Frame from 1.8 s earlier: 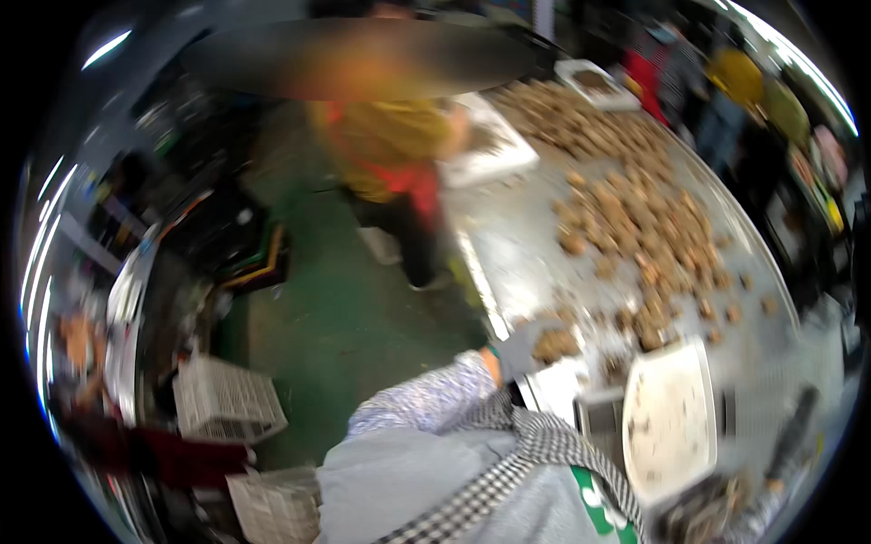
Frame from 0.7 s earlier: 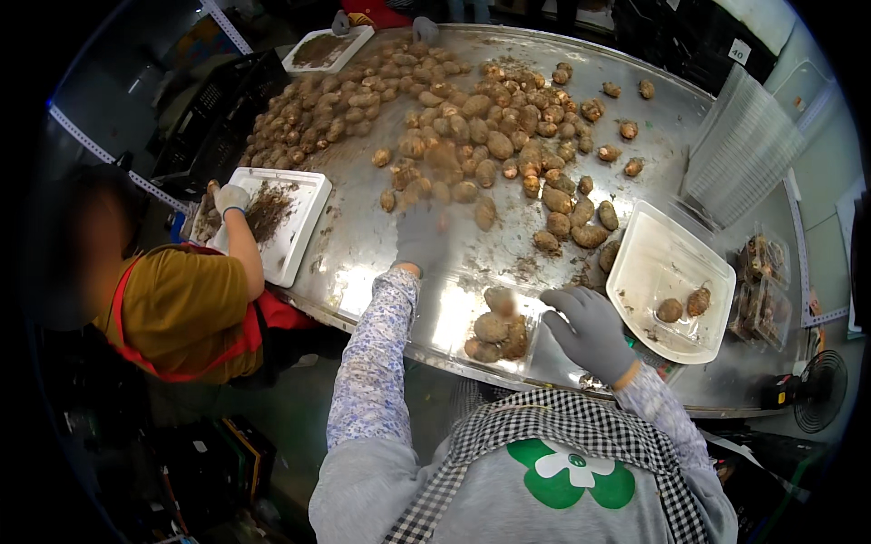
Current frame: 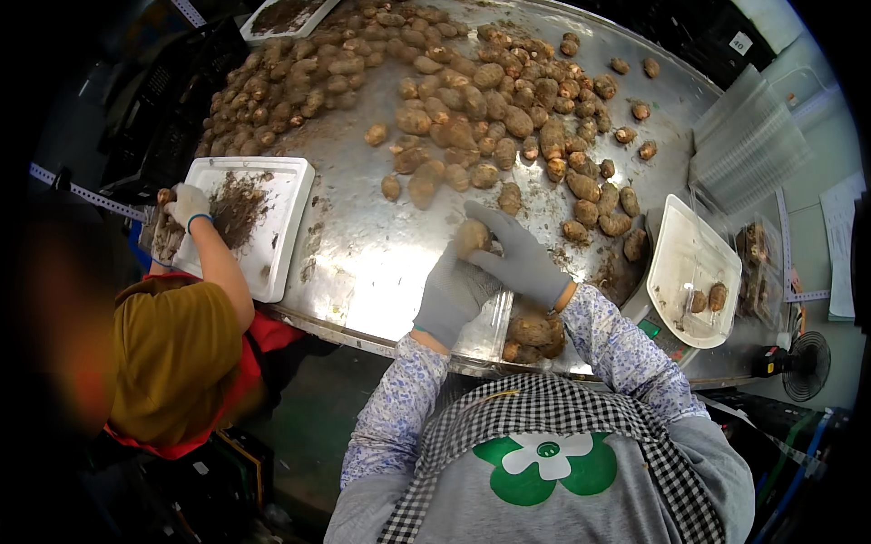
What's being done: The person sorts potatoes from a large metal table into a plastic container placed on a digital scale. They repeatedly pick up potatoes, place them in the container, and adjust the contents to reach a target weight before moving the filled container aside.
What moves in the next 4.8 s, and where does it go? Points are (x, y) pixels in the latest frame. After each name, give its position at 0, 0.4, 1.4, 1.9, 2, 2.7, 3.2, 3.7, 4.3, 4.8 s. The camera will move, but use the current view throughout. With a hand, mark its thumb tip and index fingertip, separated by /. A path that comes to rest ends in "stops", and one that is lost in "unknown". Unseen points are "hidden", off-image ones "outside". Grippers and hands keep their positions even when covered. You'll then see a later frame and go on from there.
large brown potato: (471, 239) (496, 235) (517, 252) (551, 298) (560, 292) (635, 334) (746, 321) (737, 324) (727, 327) (727, 327)
long potato with pale tip: (425, 184) (431, 176) (477, 231) (523, 250) (544, 256) (622, 295) (755, 283) (709, 291) stops
round potato: hidden hidden hidden hidden hidden hidden hidden hidden (597, 292) (618, 341)
oblong potato: hidden hidden hidden hidden hidden hidden hidden hidden (624, 262) (648, 318)
left hand: (456, 239)/(484, 230) (440, 200)/(415, 171) (462, 233)/(484, 220) (522, 269)/(500, 215) (533, 280)/(520, 220) (537, 207)/(513, 170) (520, 209)/(506, 180) (514, 197)/(497, 175) (614, 249)/(628, 242) (653, 324)/(662, 294)
right hand: (472, 257)/(473, 202) (502, 238)/(505, 203) (524, 266)/(525, 220) (558, 241)/(536, 244) (572, 233)/(541, 239) (636, 308)/(629, 271) (757, 285)/(758, 270) (749, 281)/(743, 274) (742, 326)/(750, 309) (672, 335)/(692, 294)

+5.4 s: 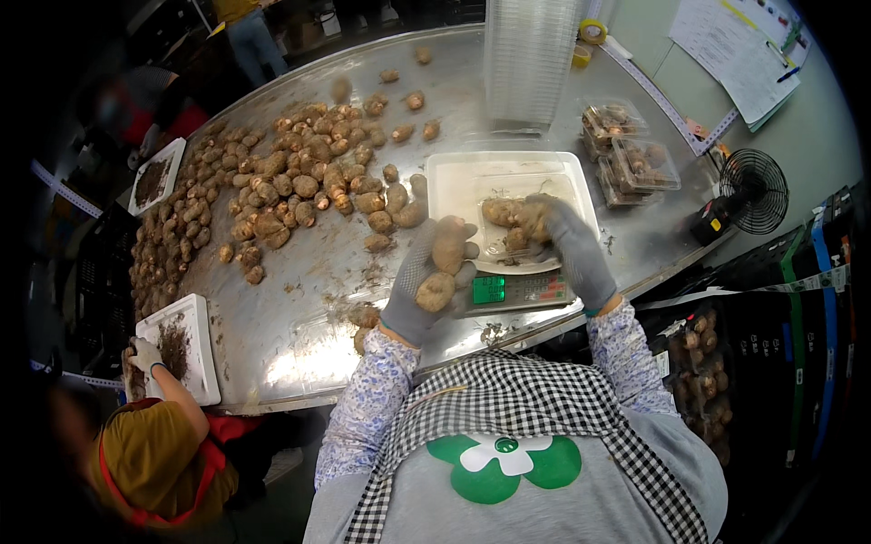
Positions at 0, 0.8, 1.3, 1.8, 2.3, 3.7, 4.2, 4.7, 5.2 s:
round potato: (435, 291) (459, 291) (477, 300) (462, 259) hidden hidden hidden hidden hidden
oblong potato: (448, 245) (474, 246) (526, 224) hidden hidden hidden hidden hidden hidden
plump round potato: (539, 222) (514, 232) hidden hidden hidden hidden hidden hidden hidden
pair of small potatoes: hidden hidden hidden hidden hidden (424, 277) (416, 271) (429, 301) (416, 299)
left hand: (433, 231)/(466, 228) (449, 227)/(485, 233) (497, 263)/(507, 233) (456, 238)/(453, 211) (442, 243)/(428, 219) (424, 273)/(430, 257) (408, 274)/(418, 256) (438, 310)/(443, 285) (426, 291)/(423, 267)
right hand: (549, 214)/(529, 207) (541, 197)/(541, 181) (537, 230)/(539, 207) (526, 237)/(525, 209) (548, 210)/(550, 190) (502, 253)/(500, 249) (451, 306)/(446, 270) (518, 230)/(525, 195) (612, 194)/(614, 179)

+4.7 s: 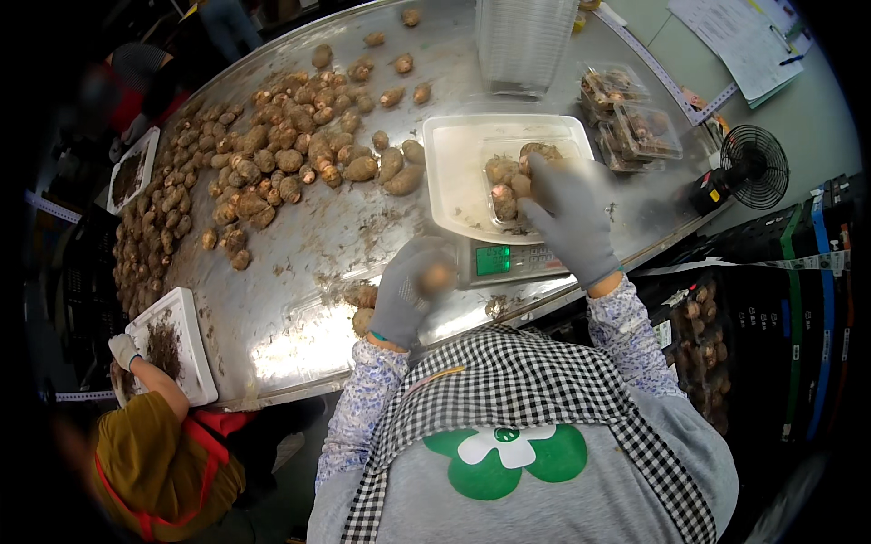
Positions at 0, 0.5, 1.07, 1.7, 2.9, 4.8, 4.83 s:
pair of small potatoes: (434, 276) (419, 273) (417, 273) (455, 248) (438, 243) (444, 258) (448, 262)
left hand: (444, 286)/(449, 258) (430, 265)/(425, 239) (421, 254)/(416, 235) (452, 212)/(455, 199) (423, 222)/(437, 209) (451, 218)/(454, 216) (456, 217)/(460, 220)
right hand: (531, 199)/(538, 162) (624, 164)/(626, 148) (605, 135)/(599, 140) (546, 172)/(540, 142) (527, 197)/(535, 176) (599, 151)/(583, 134) (597, 163)/(584, 144)

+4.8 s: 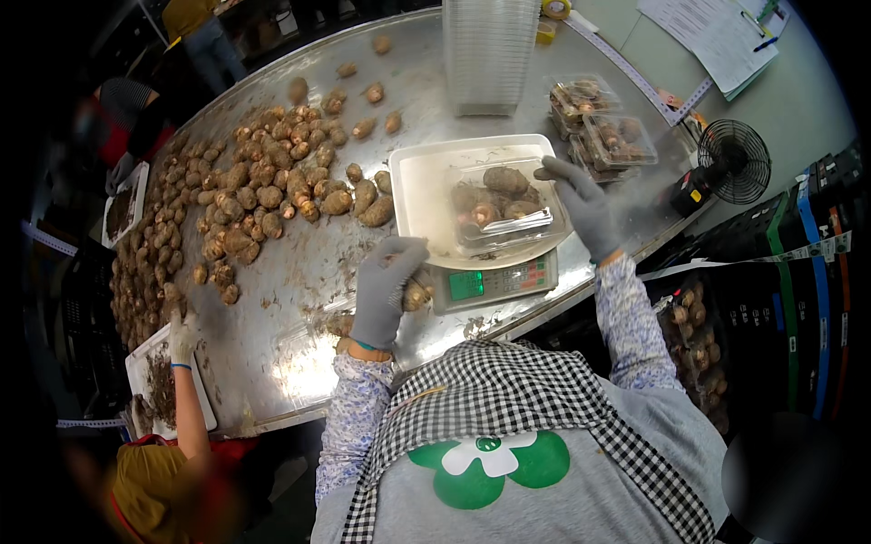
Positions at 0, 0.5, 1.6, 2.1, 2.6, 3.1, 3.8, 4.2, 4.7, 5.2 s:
clear plastic clamshell container: (501, 208) (501, 210) (615, 213) (614, 196) (605, 167) stops
clear plastic clamshell container: hidden hidden hidden hidden hidden outside outside (500, 135) (491, 209) (494, 212)
pair of small potatoes: (414, 292) (437, 293) (591, 264) (596, 251) (455, 240) (363, 300) (344, 281) (334, 271) (458, 226) (483, 235)
rough oval potato: hidden hidden hidden hidden hidden hidden hidden (326, 227) (440, 150) (502, 200)
left hand: (418, 249)/(424, 251) (456, 246)/(460, 256) (603, 237)/(602, 245) (607, 237)/(613, 223) (472, 236)/(456, 199) (352, 305)/(343, 281) (311, 237)/(285, 241) (312, 225)/(332, 225) (467, 163)/(466, 174) (343, 184)/(340, 173)
right hand: (561, 180)/(547, 161) (566, 218)/(559, 199) (659, 225)/(649, 225) (616, 204)/(609, 203) (603, 186)/(598, 191) outside outside (524, 161)/(522, 155) (510, 267)/(510, 257) (514, 264)/(513, 249)

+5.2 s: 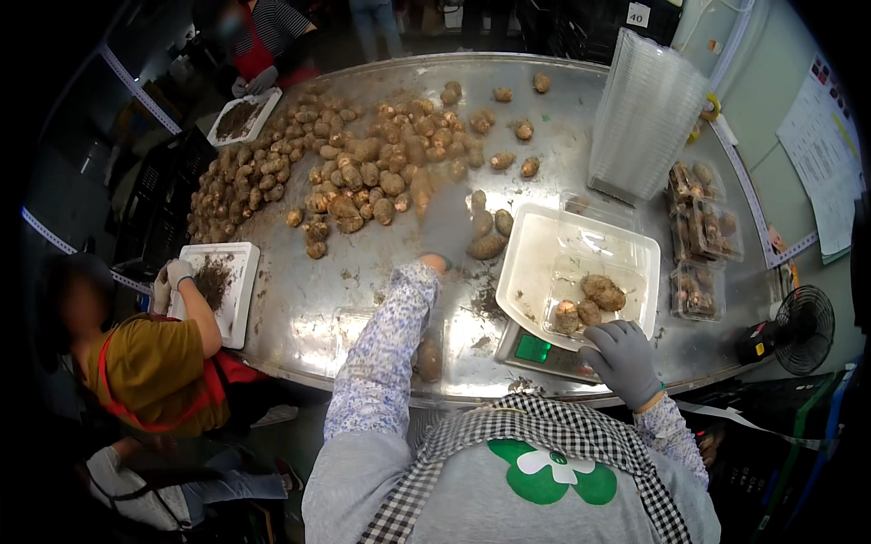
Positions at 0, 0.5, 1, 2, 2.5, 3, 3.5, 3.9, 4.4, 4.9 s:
tapered potato: hidden (463, 223) (477, 278) (573, 319) (573, 319) hidden hidden hidden hidden hidden
long curved potato: (486, 246) (486, 246) (484, 242) (481, 232) (476, 276) (522, 305) (603, 297) (577, 286) stops
oblong potato with pink tip: hidden hidden hidden (462, 225) (448, 272) (462, 280) (482, 295) (491, 302) (600, 310) (620, 317)
left hand: (468, 207)/(469, 196) (469, 234)/(473, 222) (472, 287)/(491, 256) (486, 222)/(496, 216) (505, 295)/(486, 269) (473, 288)/(488, 277) (453, 277)/(495, 277) (490, 304)/(514, 282) (527, 332)/(544, 308) (530, 191)/(532, 169)
right hand: (585, 351)/(591, 338) (555, 346)/(556, 331) (501, 322)/(517, 287) (610, 319)/(611, 302) (503, 304)/(491, 259) (510, 325)/(533, 289) (632, 293)/(607, 299) (621, 281)/(628, 272) (590, 317)/(607, 289) (663, 326)/(661, 316)

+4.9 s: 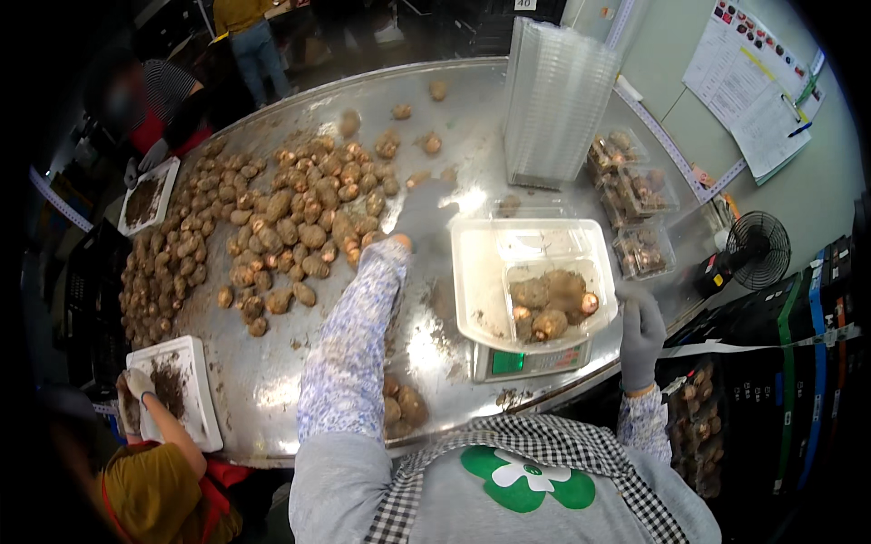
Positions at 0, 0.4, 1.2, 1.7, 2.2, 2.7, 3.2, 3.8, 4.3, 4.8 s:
knobby oblong potato: hidden hidden hidden (406, 266) (409, 265) (466, 336) (480, 337) (470, 340) (404, 354) (305, 357)
small round potato: hidden hidden hidden hidden hidden (444, 386) (463, 386) (463, 390) (417, 396) (337, 388)
left hand: (455, 208)/(452, 185) (516, 225)/(520, 215) (466, 286)/(456, 265) (408, 273)/(391, 272) (417, 261)/(412, 262) (459, 357)/(459, 315) (482, 378)/(475, 331) (456, 347)/(479, 339) (400, 361)/(414, 333) (332, 372)/(321, 354)
right hand: (628, 304)/(623, 296) (642, 321)/(634, 317) (617, 304)/(609, 297) (602, 327)/(595, 318) (546, 356)/(539, 350) (488, 341)/(485, 302) (492, 364)/(490, 319) (488, 351)/(481, 315) (452, 352)/(444, 332) (465, 363)/(454, 352)

